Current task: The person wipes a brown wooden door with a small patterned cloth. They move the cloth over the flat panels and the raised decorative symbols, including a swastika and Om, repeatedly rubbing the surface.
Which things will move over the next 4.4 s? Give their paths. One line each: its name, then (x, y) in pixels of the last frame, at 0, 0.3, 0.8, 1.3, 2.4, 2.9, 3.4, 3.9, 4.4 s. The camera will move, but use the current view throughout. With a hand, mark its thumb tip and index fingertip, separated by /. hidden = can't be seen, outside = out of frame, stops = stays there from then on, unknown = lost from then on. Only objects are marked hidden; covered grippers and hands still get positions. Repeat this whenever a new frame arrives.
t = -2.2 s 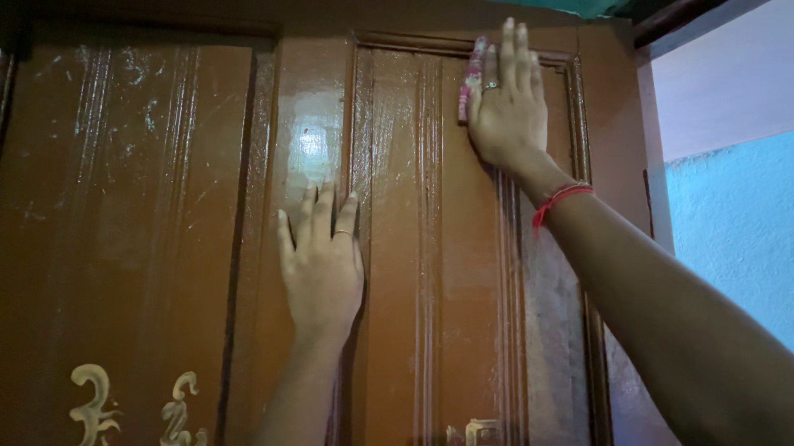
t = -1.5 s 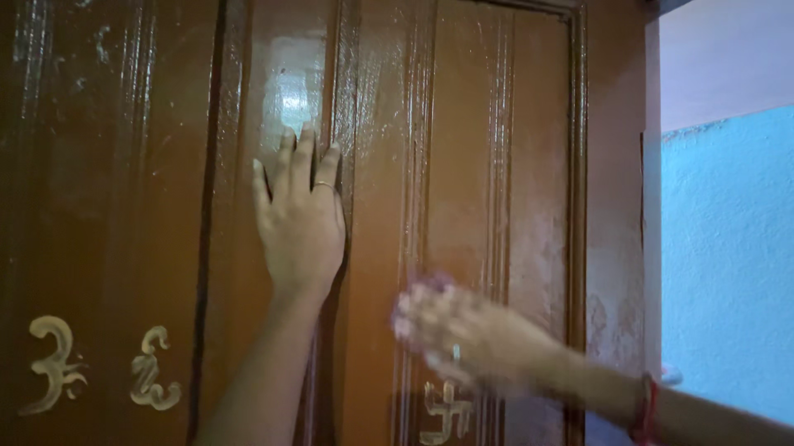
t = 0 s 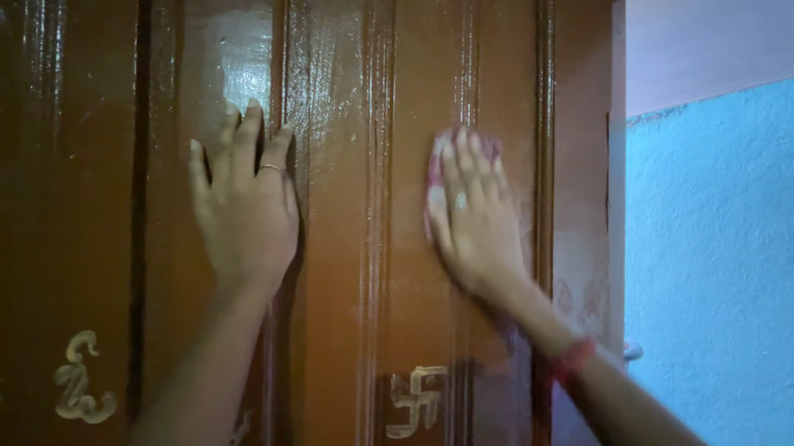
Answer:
small pink patterned cloth: (459, 173) (458, 336) (458, 150) outside (499, 258) (524, 337) (532, 86) outside (544, 63)
left hand: (285, 171)/(286, 131) (286, 171)/(286, 133) (281, 169)/(279, 131) (282, 172)/(283, 131) (271, 172)/(275, 145) (287, 174)/(305, 141) stops
right hand: (436, 200)/(453, 144) (434, 376)/(446, 316) (434, 172)/(451, 113) (457, 7)/outside (473, 294)/(484, 238) (500, 352)/(518, 304) (533, 107)/(531, 60) (549, 13)/outside (530, 90)/(531, 49)

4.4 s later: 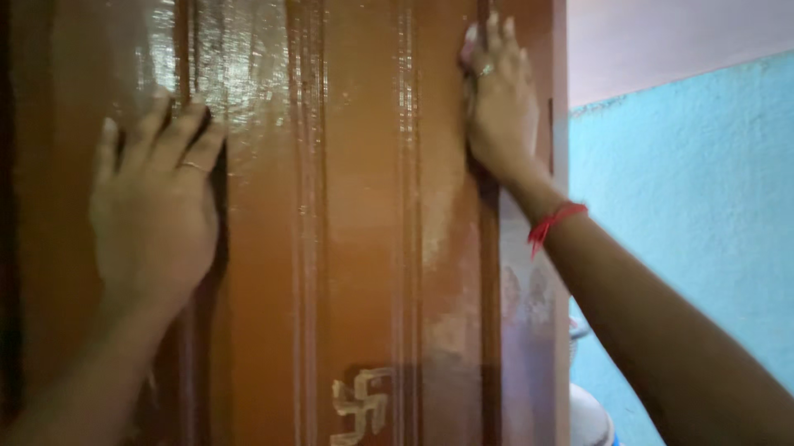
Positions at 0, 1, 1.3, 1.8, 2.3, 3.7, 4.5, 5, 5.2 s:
small pink patterned cloth: (484, 52) (543, 309) (527, 290) (516, 307) (510, 308) (508, 22) outside outside outside
left hand: (198, 165)/(220, 129) (194, 173)/(210, 127) (193, 174)/(206, 131) (192, 172)/(206, 132) (194, 168)/(204, 135) (203, 169)/(216, 135) (199, 169)/(221, 132) stops
right hand: (470, 79)/(470, 37) (515, 290)/(534, 243) (490, 281)/(533, 247) (523, 299)/(524, 292) (523, 309)/(527, 292) (496, 34)/outside outside outside outside

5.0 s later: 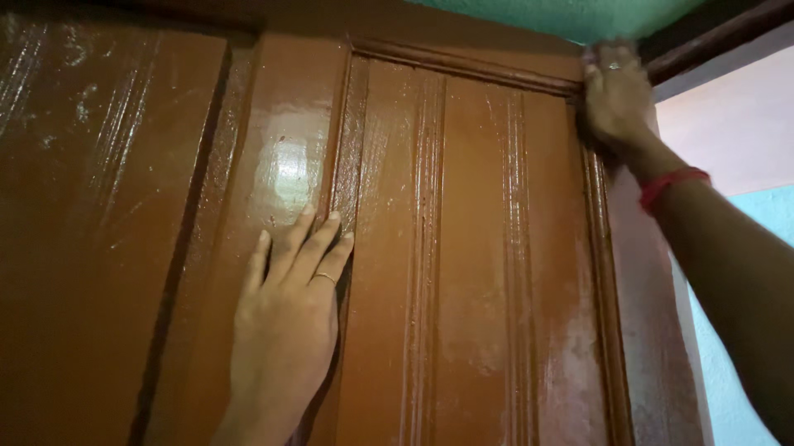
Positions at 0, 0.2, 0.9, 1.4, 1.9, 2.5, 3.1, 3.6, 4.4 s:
small pink patterned cloth: (605, 62) (616, 69) (613, 110) (620, 128) (633, 148) (621, 166) (632, 211) (615, 195) (625, 242)
left hand: (328, 278)/(344, 233) (326, 277)/(345, 232) (323, 275)/(342, 240) (325, 277)/(341, 239) (324, 276)/(339, 246) (326, 275)/(343, 247) (320, 270)/(332, 249) (315, 272)/(327, 250) (324, 277)/(338, 249)
right hand: (594, 65)/(608, 43) (602, 70)/(621, 47) (610, 119)/(624, 79) (616, 136)/(627, 93) (626, 159)/(638, 115) (616, 182)/(627, 134) (627, 225)/(638, 178) (605, 209)/(631, 165) (616, 255)/(633, 206)

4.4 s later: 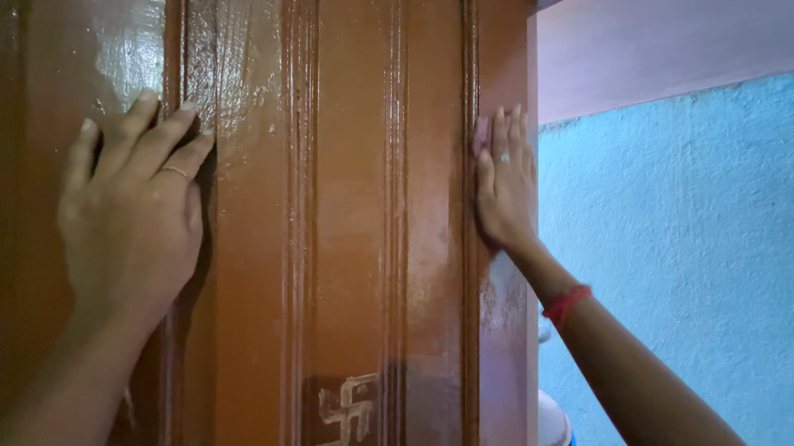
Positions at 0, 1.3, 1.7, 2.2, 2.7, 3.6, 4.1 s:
small pink patterned cloth: (493, 141) (506, 168) (506, 212) (485, 214) (491, 277) (503, 281) (496, 278)
left hand: (186, 173)/(201, 143) (180, 172)/(193, 152) (179, 177)/(194, 152) (163, 189)/(184, 159) (157, 187)/(187, 157) (151, 194)/(189, 162) (166, 189)/(179, 170)
right hand: (483, 153)/(501, 108) (497, 183)/(513, 139) (498, 226)/(516, 182) (482, 236)/(496, 191) (492, 282)/(503, 235) (496, 291)/(510, 247) (490, 292)/(507, 249)

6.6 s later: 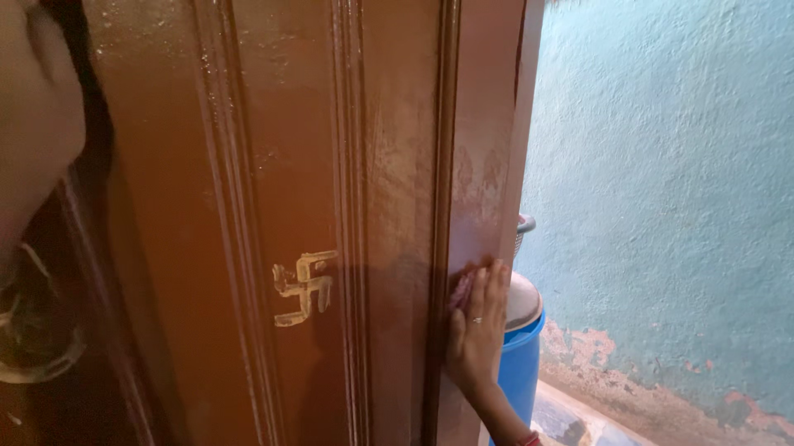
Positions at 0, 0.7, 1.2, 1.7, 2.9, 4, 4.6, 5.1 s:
small pink patterned cloth: (469, 295) (462, 373) (465, 399) (418, 445) outside outside outside outside
left hand: (22, 30)/(44, 8) (27, 31)/(34, 21) (6, 33)/(24, 29) outside outside outside outside outside
right hand: (458, 313)/(483, 275) (450, 383)/(468, 349) (451, 409)/(479, 385) outside/(417, 433) outside outside outside outside

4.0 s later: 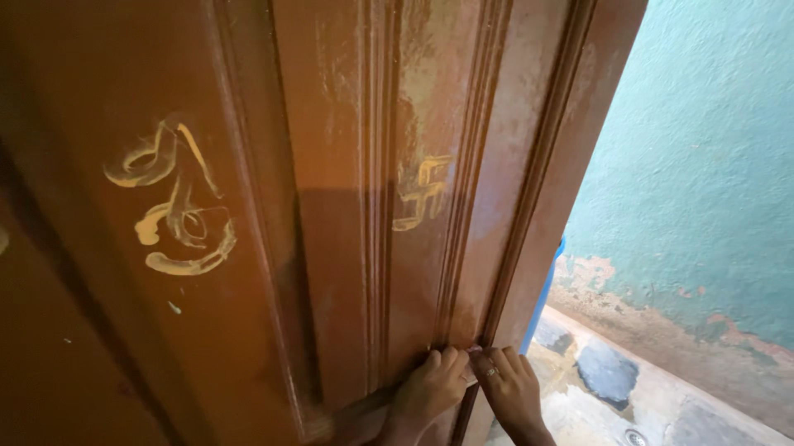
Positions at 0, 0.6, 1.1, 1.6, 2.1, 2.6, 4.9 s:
small pink patterned cloth: (469, 356) (389, 392) (323, 399) (320, 406) (367, 399) (447, 367) (297, 13)
left hand: (462, 375)/(452, 372) (383, 424)/(380, 399) (305, 420)/(313, 391) (306, 430)/(310, 412) (346, 425)/(346, 416) (427, 388)/(421, 385) outside
right hand: (476, 367)/(473, 352) (404, 407)/(401, 393) (340, 419)/(347, 408) (333, 420)/(341, 413) (383, 410)/(380, 400) (461, 372)/(460, 371) (282, 86)/outside

